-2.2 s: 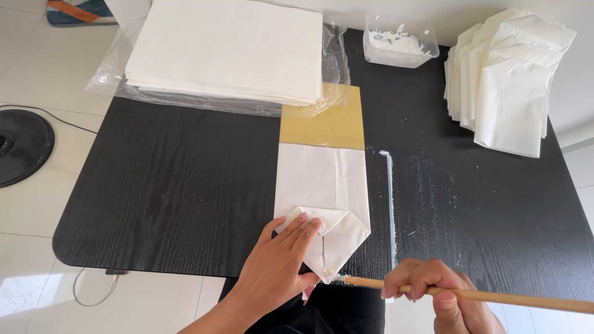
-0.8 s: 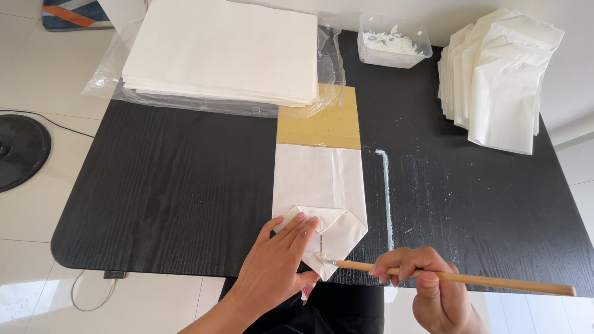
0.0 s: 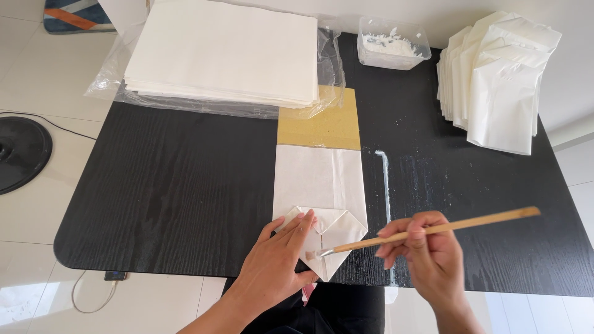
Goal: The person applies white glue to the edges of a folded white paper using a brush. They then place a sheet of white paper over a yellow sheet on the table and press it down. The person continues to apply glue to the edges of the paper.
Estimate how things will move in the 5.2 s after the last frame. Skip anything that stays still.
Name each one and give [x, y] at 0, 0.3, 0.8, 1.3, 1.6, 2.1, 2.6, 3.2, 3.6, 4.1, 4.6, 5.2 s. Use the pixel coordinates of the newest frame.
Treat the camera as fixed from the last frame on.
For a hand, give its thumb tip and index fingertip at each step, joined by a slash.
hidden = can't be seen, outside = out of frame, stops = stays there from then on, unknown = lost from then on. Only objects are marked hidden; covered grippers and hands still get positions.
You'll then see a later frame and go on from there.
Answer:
wooden glue brush: [424, 232] [414, 230] [468, 226] [439, 229] [465, 234] [388, 307] [394, 316] [382, 327] [381, 324] [370, 327] [362, 330] [363, 327]
left hand: [317, 279]/[314, 218] [318, 281]/[312, 214] [317, 281]/[312, 213] [318, 281]/[313, 218] [318, 281]/[312, 215] [321, 290]/[316, 226] [312, 281]/[318, 228] [310, 280]/[317, 228] [308, 280]/[317, 230] [309, 285]/[319, 230] [306, 290]/[317, 228] [296, 296]/[316, 227]
right hand: [414, 229]/[408, 234] [397, 227]/[394, 236] [448, 228]/[444, 231] [416, 229]/[417, 234] [431, 234]/[433, 238] [398, 314]/[406, 323] [398, 318]/[398, 321] [395, 332]/[375, 328] [381, 328]/[382, 324] [383, 331]/[362, 326] outside [364, 323]/[369, 332]

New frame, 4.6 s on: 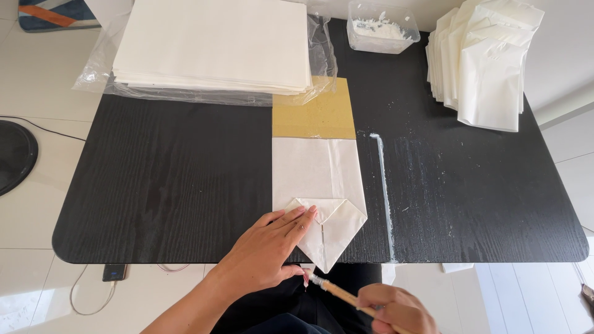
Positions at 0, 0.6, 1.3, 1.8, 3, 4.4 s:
wooden glue brush: [364, 306] [365, 302] [359, 300] [366, 307] [369, 318] [389, 310]
left hand: [307, 273]/[315, 212] [297, 280]/[314, 211] [293, 289]/[311, 215] [292, 285]/[310, 219] [306, 269]/[314, 219] [311, 270]/[317, 226]
right hand: [377, 316]/[377, 317] [365, 299]/[371, 307] [372, 300]/[374, 308] [376, 322]/[372, 315] outside/[369, 324] [391, 330]/[391, 325]

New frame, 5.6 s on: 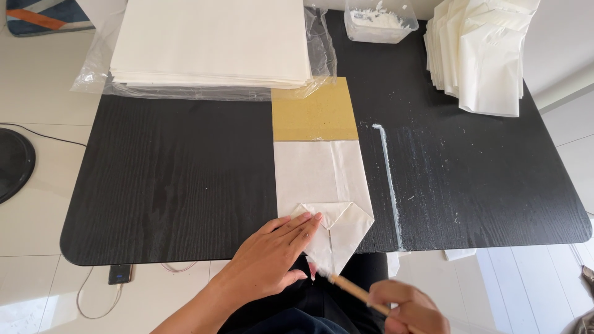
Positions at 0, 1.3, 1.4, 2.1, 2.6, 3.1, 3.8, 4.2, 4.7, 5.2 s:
wooden glue brush: [373, 302] [375, 299] [370, 312] [346, 320] [388, 313] [393, 290] [493, 90] [411, 25] [404, 30] [404, 30]
folded white paper bag: [323, 199] [321, 199] [320, 198] [319, 199] [318, 198] [319, 196] [316, 195] [316, 187] [316, 191] [311, 203]
left hand: [305, 275]/[320, 219] [316, 263]/[318, 217] [313, 262]/[316, 217] [309, 258]/[324, 220] [317, 259]/[323, 220] [308, 253]/[323, 218] [335, 256]/[317, 216] [331, 218]/[315, 201] [333, 235]/[319, 216] [318, 245]/[313, 243]
right hand: [393, 309]/[397, 319] [389, 318]/[367, 296] [388, 323]/[390, 322] [369, 333]/outside [416, 331]/[399, 319] [411, 309]/[392, 291] [469, 72]/[469, 65] [400, 19]/[398, 17] [392, 52]/[414, 44] [376, 111]/[387, 88]

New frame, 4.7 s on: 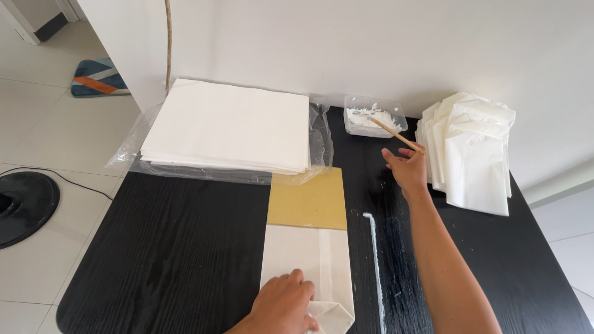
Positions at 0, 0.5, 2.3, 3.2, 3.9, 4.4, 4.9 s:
folded white paper bag: [308, 275] [302, 287] [304, 325] [360, 328] outside outside [261, 307]
yellow cardboard template: [307, 201] [307, 201] [313, 264] [298, 293] [285, 298] [288, 293] [344, 275]
left hand: [321, 327]/[310, 301] outside/[300, 332] outside [265, 287]/[235, 250] [292, 268]/[278, 242] outside [262, 325]/outside
right hand: [385, 151]/[405, 144] [366, 207]/[377, 186] [345, 314]/[334, 304] outside [340, 292]/[352, 272] [309, 273]/[337, 258] [402, 249]/[390, 257]

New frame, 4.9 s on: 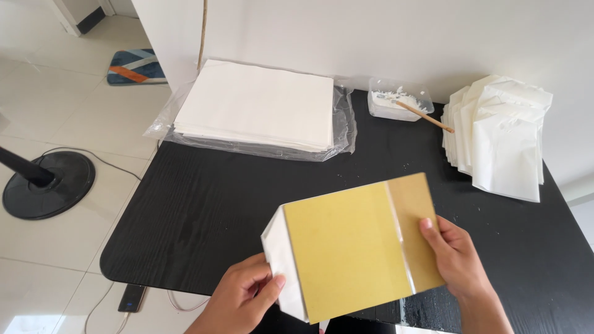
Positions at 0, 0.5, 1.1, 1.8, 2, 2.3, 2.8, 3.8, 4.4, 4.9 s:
folded white paper bag: [282, 262] [309, 255] [280, 242] [228, 238] [285, 234] [376, 227] [518, 147] [496, 135] [515, 137] [515, 137]
yellow cardboard template: [362, 249] [388, 266] [405, 254] [335, 233] [319, 198] [319, 198] [319, 198] [319, 198] [319, 198] [325, 247]
left hand: [284, 278]/[277, 293] [309, 267]/[294, 286] [232, 258]/[218, 271] [160, 254]/[162, 253] [229, 226]/[220, 235] [352, 207]/[338, 209] [407, 186]/[399, 181] [394, 186]/[383, 194] [329, 242]/[305, 201] [292, 273]/[267, 239]
right hand: [423, 220]/[410, 229] [456, 262]/[436, 264] [475, 255]/[455, 251] [334, 175]/[334, 166] [352, 169]/[341, 169] [433, 213]/[416, 188] [558, 153]/[578, 142] [491, 118]/[526, 123] [414, 234]/[444, 206] [340, 298]/[371, 268]

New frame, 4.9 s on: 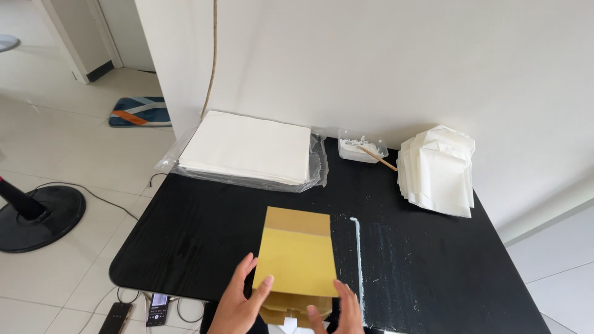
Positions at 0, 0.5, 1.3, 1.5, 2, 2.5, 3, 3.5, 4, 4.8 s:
yellow cardboard template: [297, 260] [295, 271] [303, 241] [303, 236] [304, 237] [314, 217] [302, 230] [298, 234] [299, 232] [303, 230]
white paper sheet: [249, 146] [249, 146] [249, 146] [249, 146] [247, 145] [181, 224] [236, 257] [246, 265] [253, 257] [261, 255]
left hand: [270, 279]/[250, 255] [295, 296]/[277, 255] [275, 188]/[273, 175] [271, 186]/[273, 168] [249, 174]/[251, 175] [184, 269]/[184, 276] [256, 293]/[253, 268] [265, 299]/[252, 265] [272, 297]/[256, 263] [281, 295]/[263, 261]
right hand: [310, 307]/[336, 281] [294, 301]/[316, 268] [320, 301]/[303, 277] [314, 296]/[308, 271] [311, 297]/[308, 278] [334, 257]/[325, 246] [319, 270]/[312, 260] [309, 286]/[307, 273] [312, 283]/[312, 270] [316, 283]/[317, 269]

